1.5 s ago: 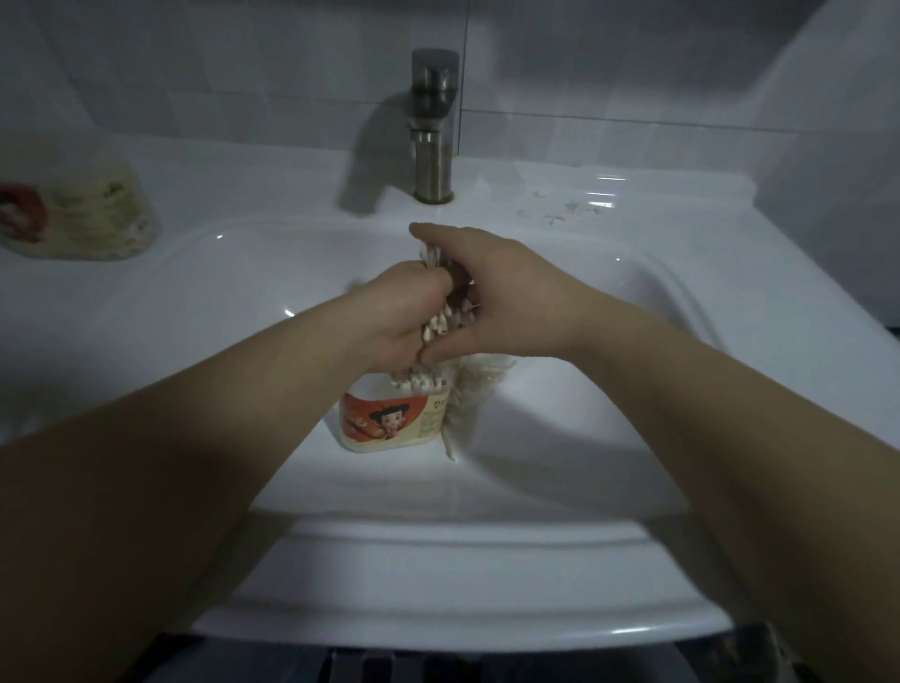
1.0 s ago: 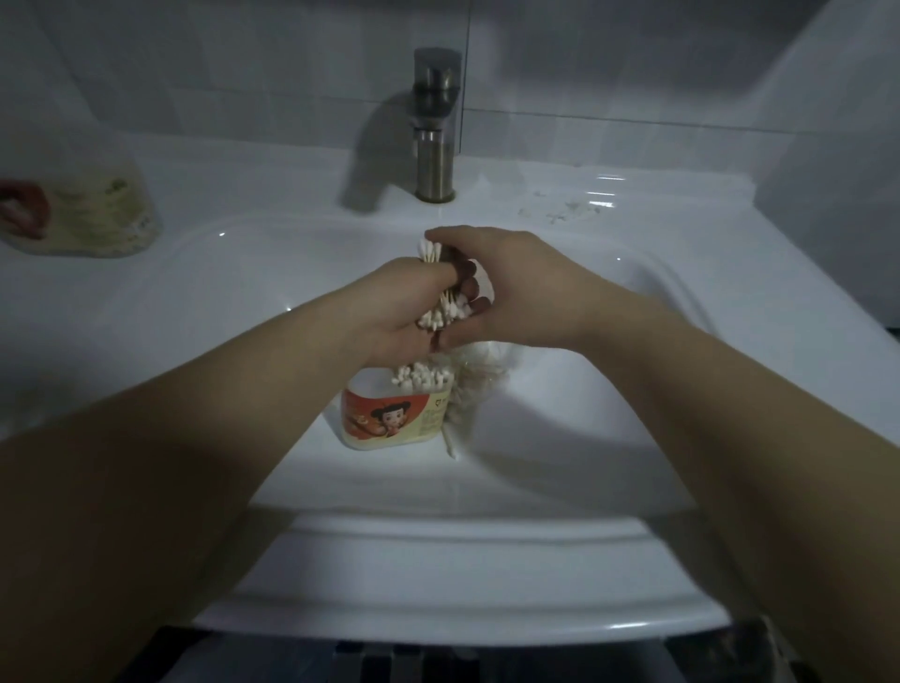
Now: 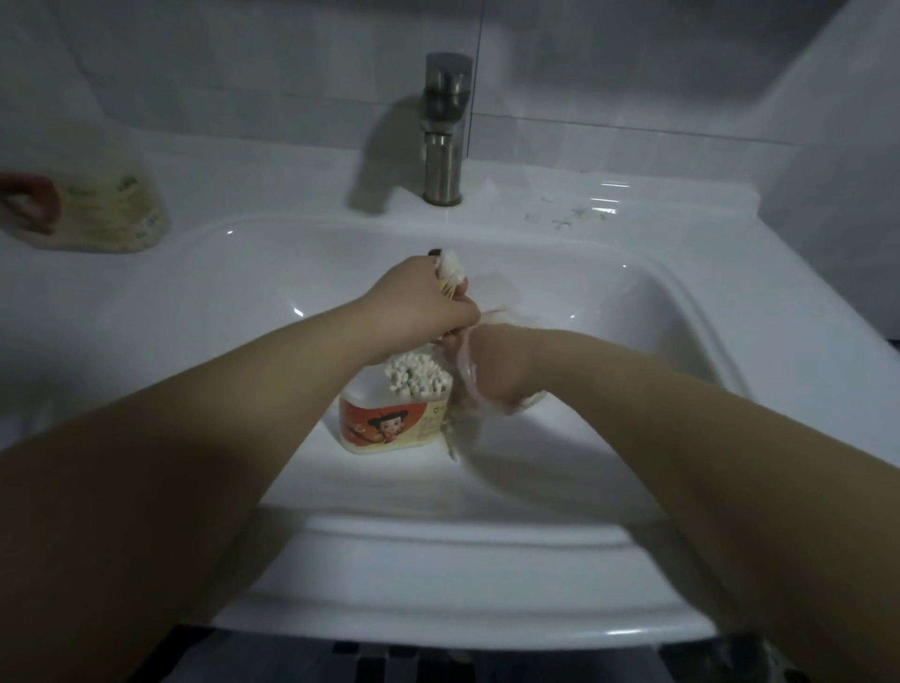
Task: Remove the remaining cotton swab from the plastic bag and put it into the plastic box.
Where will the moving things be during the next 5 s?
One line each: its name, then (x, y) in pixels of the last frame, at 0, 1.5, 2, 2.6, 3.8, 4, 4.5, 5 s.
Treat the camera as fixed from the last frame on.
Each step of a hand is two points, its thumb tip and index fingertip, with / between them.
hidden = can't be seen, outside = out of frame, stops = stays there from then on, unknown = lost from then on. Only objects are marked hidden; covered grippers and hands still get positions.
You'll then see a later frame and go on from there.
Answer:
large bundle of cotton swabs: (449, 283) (442, 288) (437, 284) (448, 291) (432, 264) (431, 261) (410, 239) (452, 256)
clear plastic bag: (489, 372) (474, 378) (484, 356) (498, 352) (514, 347) stops
small bunch of cotton swabs: hidden hidden (500, 308) (503, 300) (500, 278) (486, 287) stops
left hand: (466, 317)/(461, 306) (449, 317)/(446, 318) (441, 306)/(433, 308) (471, 323)/(455, 334) (487, 260)/(463, 279) (478, 259)/(457, 273) (438, 225)/(440, 237) (483, 268)/(470, 281)
right hand: (476, 395)/(495, 393) (483, 330)/(468, 341) (512, 295)/(489, 296) (531, 279)/(510, 279) (519, 271)/(513, 260) (507, 278)/(501, 269) (519, 278)/(514, 268) (508, 274)/(493, 265)

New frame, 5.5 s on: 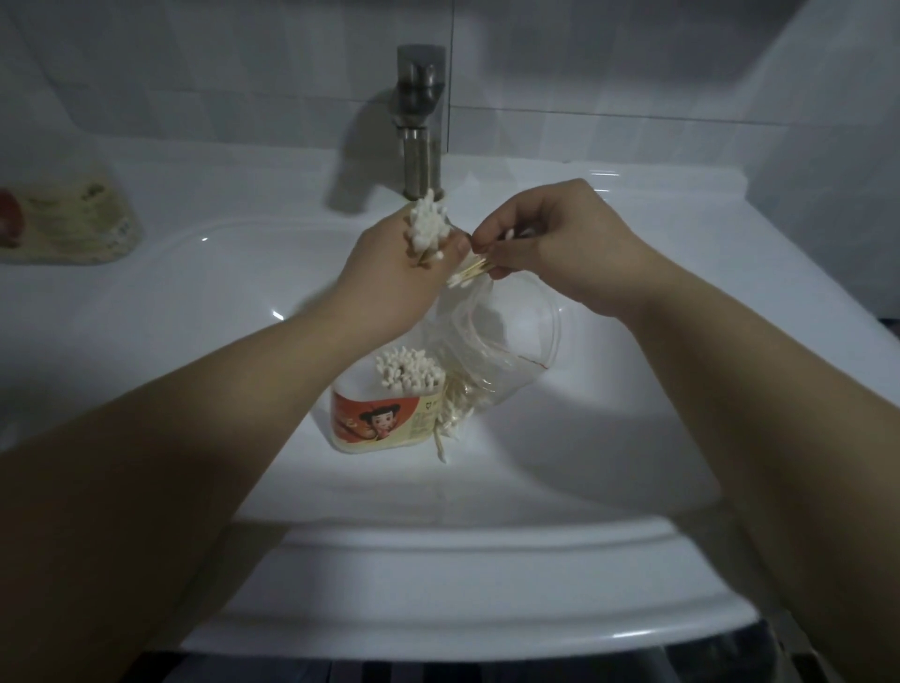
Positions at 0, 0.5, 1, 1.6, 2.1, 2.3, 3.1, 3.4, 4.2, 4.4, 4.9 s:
large bundle of cotton swabs: (427, 235) (415, 240) (431, 259) (422, 250) (441, 271) (435, 259) (434, 277) (422, 276) (420, 270) (406, 273) (416, 272)
clear plastic bag: (495, 341) (495, 341) (495, 341) (495, 341) (495, 341) (495, 341) (495, 341) (495, 341) (495, 341) (495, 341) (481, 373)
small bunch of cotton swabs: (472, 269) (469, 271) (480, 275) (477, 278) (483, 256) (509, 243) hidden hidden hidden hidden hidden
left hand: (460, 236)/(454, 245) (459, 256)/(441, 249) (465, 259)/(463, 289) (472, 245)/(469, 272) (464, 282)/(476, 291) (465, 255)/(460, 285) (466, 277)/(472, 291) (452, 272)/(467, 271) (461, 263)/(470, 274) (449, 245)/(441, 269) (457, 260)/(450, 273)
right hand: (494, 253)/(480, 243) (494, 252)/(489, 239) (497, 262)/(492, 248) (496, 254)/(490, 241) (508, 222)/(501, 213) (522, 207)/(521, 198) (455, 240)/(436, 250) (419, 355)/(429, 219) (416, 329)/(420, 249) (469, 250)/(473, 259) (499, 390)/(488, 377)

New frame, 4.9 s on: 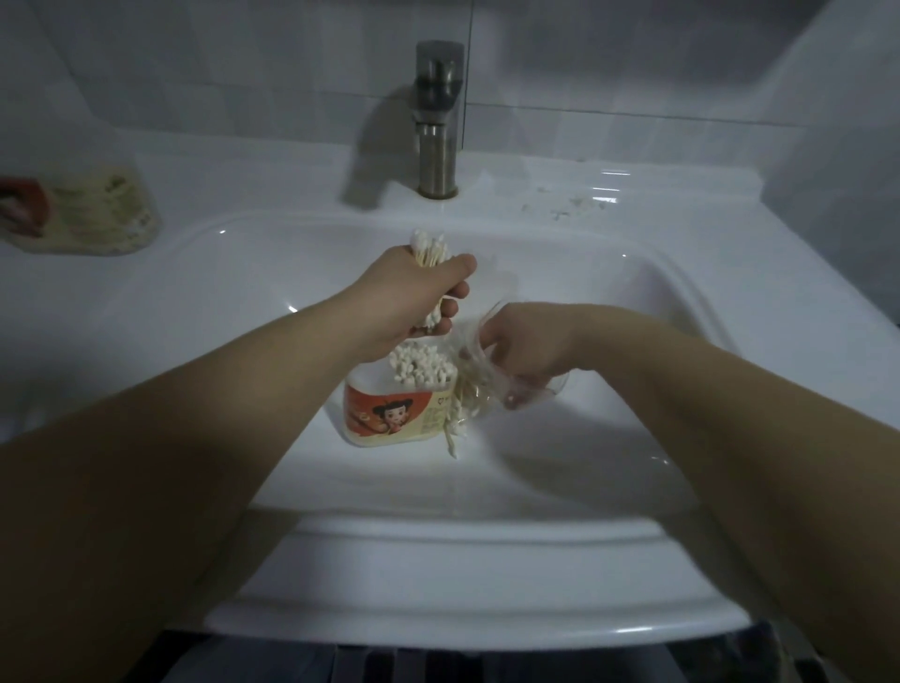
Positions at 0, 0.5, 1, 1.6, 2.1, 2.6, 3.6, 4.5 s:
large bundle of cotton swabs: (430, 268) (442, 274) (451, 282) (445, 289) (436, 284) (458, 296) (434, 245) (416, 235)
clear plastic bag: (495, 369) (486, 382) (486, 371) (491, 360) (484, 353) (492, 356) stops
small bunch of cotton swabs: hidden hidden hidden (495, 337) (487, 297) (497, 294) stops
left hand: (471, 257)/(464, 269) (482, 272)/(474, 288) (481, 314)/(465, 310) (443, 327)/(438, 321) (440, 313)/(439, 310) (479, 334)/(453, 329) (471, 269)/(465, 262) (463, 245)/(444, 249)
right hand: (510, 387)/(499, 373) (477, 383)/(492, 391) (499, 345)/(496, 355) (504, 329)/(502, 338) (499, 299)/(492, 304) (514, 290)/(505, 298) (498, 296)/(494, 297) (500, 288)/(496, 290)

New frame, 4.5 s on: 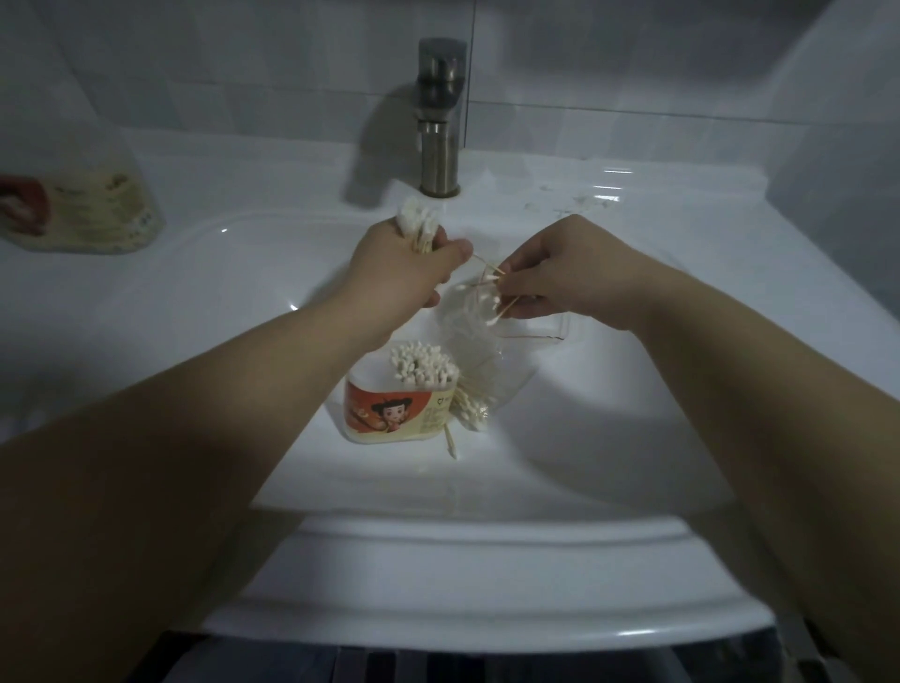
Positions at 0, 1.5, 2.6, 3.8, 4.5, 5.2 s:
large bundle of cotton swabs: (419, 234) (469, 282) (455, 277) (458, 255) (457, 261) (439, 245)
small bunch of cotton swabs: (495, 289) (500, 313) (523, 267) (496, 268) (512, 264) (500, 250)
left hand: (466, 243)/(446, 248) (499, 305)/(482, 310) (489, 291)/(470, 322) (493, 272)/(482, 270) (481, 283)/(493, 281) (478, 239)/(463, 262)
right hand: (503, 287)/(499, 289) (498, 298)/(486, 295) (539, 262)/(533, 255) (502, 269)/(482, 264) (506, 230)/(499, 234) (497, 265)/(495, 251)

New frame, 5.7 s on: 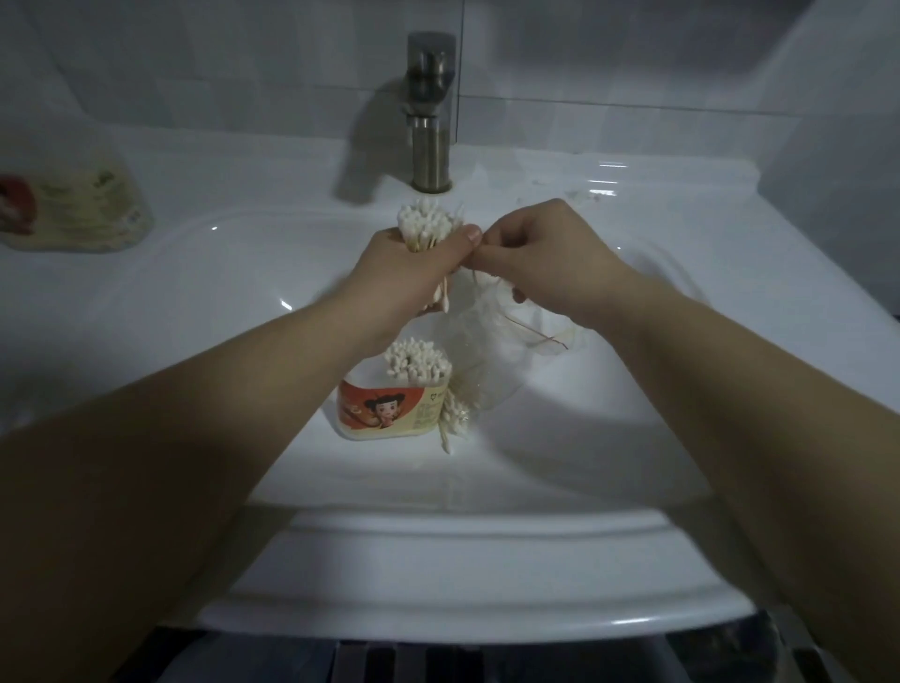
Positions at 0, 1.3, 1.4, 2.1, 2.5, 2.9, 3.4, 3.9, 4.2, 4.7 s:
large bundle of cotton swabs: (429, 244) (425, 251) (427, 254) (428, 251) (432, 252) (426, 253) (430, 256) (439, 263) (442, 267) (454, 280)
clear plastic bag: (506, 342) (507, 356) (507, 356) (511, 353) (511, 353) (511, 353) (485, 377) (482, 394) stops
left hand: (470, 229)/(468, 241) (462, 241)/(466, 257) (463, 243)/(469, 259) (462, 238)/(469, 263) (474, 244)/(466, 263) (468, 238)/(455, 271) (468, 241)/(459, 269) (478, 255)/(468, 276) (480, 263)/(471, 283) (488, 297)/(475, 322)
right hand: (463, 249)/(488, 272) (562, 380)/(564, 374) (556, 373)/(558, 371) (507, 245)/(497, 237) (515, 237)/(506, 249) (542, 302)/(541, 312) (487, 381)/(475, 381) (461, 395)/(475, 406) (484, 390)/(489, 401) (492, 375)/(501, 378)

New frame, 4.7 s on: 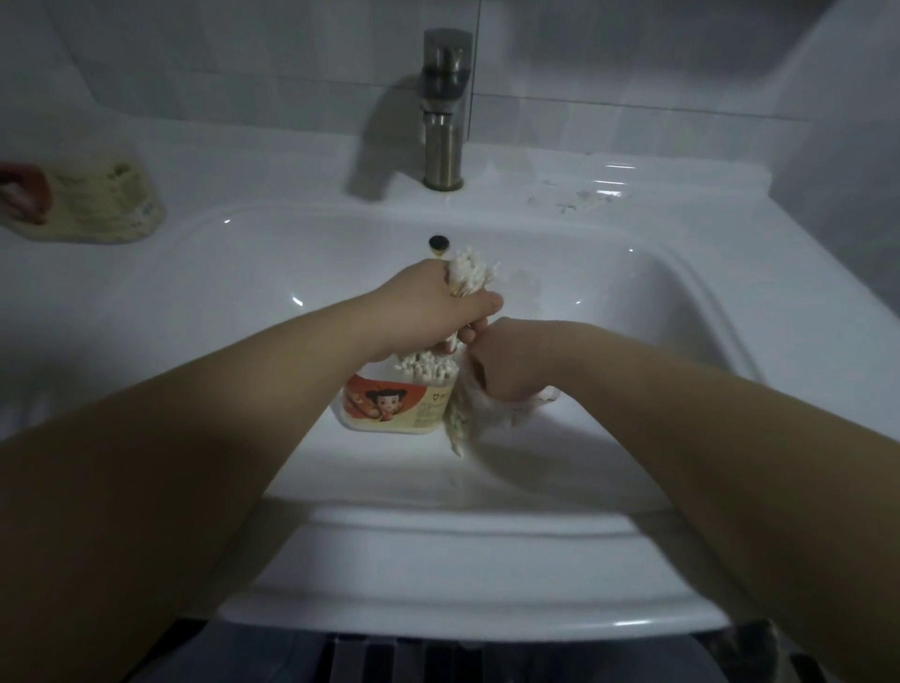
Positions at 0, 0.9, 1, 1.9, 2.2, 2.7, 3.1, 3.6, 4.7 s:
large bundle of cotton swabs: (465, 279) (466, 278) (466, 278) (454, 276) (449, 275) (464, 254) (439, 236) (438, 239) (454, 263)
clear plastic bag: (495, 390) (493, 386) (493, 386) (497, 365) (499, 350) (512, 355) stops
a few cotton swabs: hidden hidden hidden (489, 330) (497, 270) (497, 252) (485, 251) (489, 258) (496, 259)
left hand: (499, 296)/(486, 321) (494, 299)/(479, 320) (491, 298)/(479, 319) (455, 317)/(448, 317) (448, 317)/(438, 317) (476, 279)/(490, 277) (484, 229)/(470, 250) (477, 261)/(468, 263) (502, 273)/(503, 274)
right hand: (501, 374)/(510, 377) (485, 367)/(499, 374) (486, 362)/(497, 373) (503, 332)/(510, 350) (517, 282)/(509, 293) (496, 254)/(497, 276) (483, 249)/(489, 286) (505, 267)/(486, 264) (501, 238)/(477, 236)

